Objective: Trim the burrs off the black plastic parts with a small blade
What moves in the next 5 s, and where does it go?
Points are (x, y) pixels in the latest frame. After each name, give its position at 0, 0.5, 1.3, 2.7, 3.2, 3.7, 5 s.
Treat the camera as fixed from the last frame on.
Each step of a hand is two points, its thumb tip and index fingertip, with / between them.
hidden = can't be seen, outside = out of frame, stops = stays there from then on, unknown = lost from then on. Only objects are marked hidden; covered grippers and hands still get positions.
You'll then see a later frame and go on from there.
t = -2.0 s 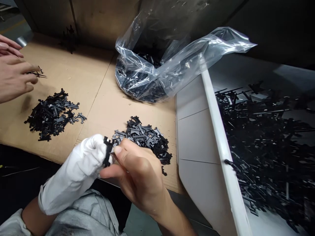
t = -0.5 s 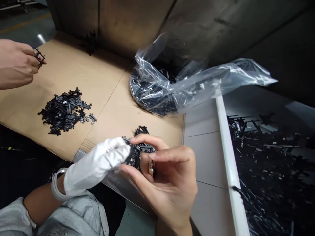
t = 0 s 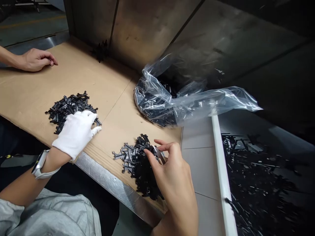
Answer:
small metal blade: (161, 156) (155, 150) (141, 159) (151, 172) (148, 171) (166, 173) (137, 166)
black plastic part: hidden (95, 110) (127, 154) (129, 161) (128, 159) (126, 156) hidden
left hand: (98, 125)/(96, 118) (89, 109)/(92, 113) (116, 153)/(123, 153) (121, 167)/(125, 162) unknown
right hand: (147, 146)/(158, 152) (149, 150)/(150, 152) (141, 164)/(143, 163) (131, 181)/(152, 186) (133, 176)/(144, 185) (157, 173)/(168, 172) (132, 171)/(138, 138)

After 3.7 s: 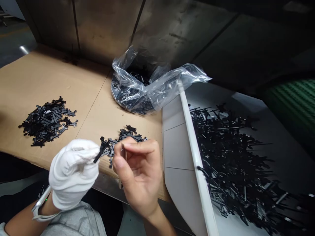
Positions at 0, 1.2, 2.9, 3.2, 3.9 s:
small metal blade: (125, 154) (103, 155) (118, 154) (133, 143) (137, 140)
right hand: (117, 157)/(125, 153) (102, 162)/(97, 129) (94, 158)/(95, 136) (116, 144)/(118, 136) (121, 136)/(127, 128)

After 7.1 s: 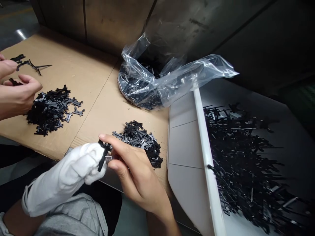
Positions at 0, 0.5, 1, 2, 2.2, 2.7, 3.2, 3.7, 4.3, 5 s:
small metal blade: (110, 158) (129, 153) (131, 150) (135, 147) (107, 152) (131, 164) (121, 160) (113, 156) (110, 153) (114, 154)
black plastic part: hidden hidden hidden (89, 125) (101, 146) (110, 153) (106, 145) (104, 151) (104, 154) (103, 156)
right hand: (108, 161)/(95, 137) (99, 161)/(103, 135) (137, 143)/(134, 129) (116, 144)/(115, 133) (101, 156)/(101, 150) (102, 168)/(107, 138) (117, 160)/(102, 127) (110, 158)/(101, 133) (106, 157)/(100, 138) (118, 158)/(113, 151)

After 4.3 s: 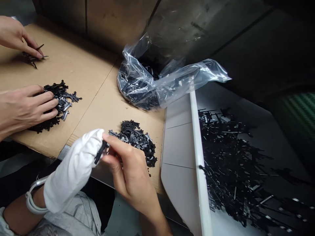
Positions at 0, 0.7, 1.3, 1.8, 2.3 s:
small metal blade: (107, 151) (112, 152) (110, 143) (157, 138) (155, 135)
black plastic part: (101, 151) (100, 154) (97, 144) hidden hidden
right hand: (103, 155)/(98, 136) (115, 156)/(111, 149) (85, 160)/(99, 133) (145, 135)/(145, 131) (150, 133)/(144, 127)

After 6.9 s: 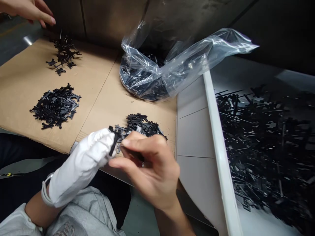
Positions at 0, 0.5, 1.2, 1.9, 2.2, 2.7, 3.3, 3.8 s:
small metal blade: (132, 154) (149, 128) (135, 129) (123, 141) (127, 131) (138, 126) (135, 127) (130, 134)
black plastic part: (114, 141) (126, 130) hidden hidden hidden hidden hidden hidden
black plastic part: hidden hidden hidden (105, 133) (96, 130) (91, 138) (102, 132) (115, 125)
left hand: (105, 142)/(114, 138) (125, 131)/(117, 132) (72, 102)/(74, 99) (97, 129)/(106, 126) (99, 119)/(103, 113) (91, 137)/(95, 131) (65, 99)/(65, 91) (112, 117)/(112, 122)
right hand: (108, 161)/(125, 155) (136, 128)/(149, 127) (129, 131)/(134, 133) (109, 139)/(119, 136) (118, 126)/(124, 126) (128, 123)/(135, 123) (126, 124)/(131, 123) (120, 131)/(127, 132)

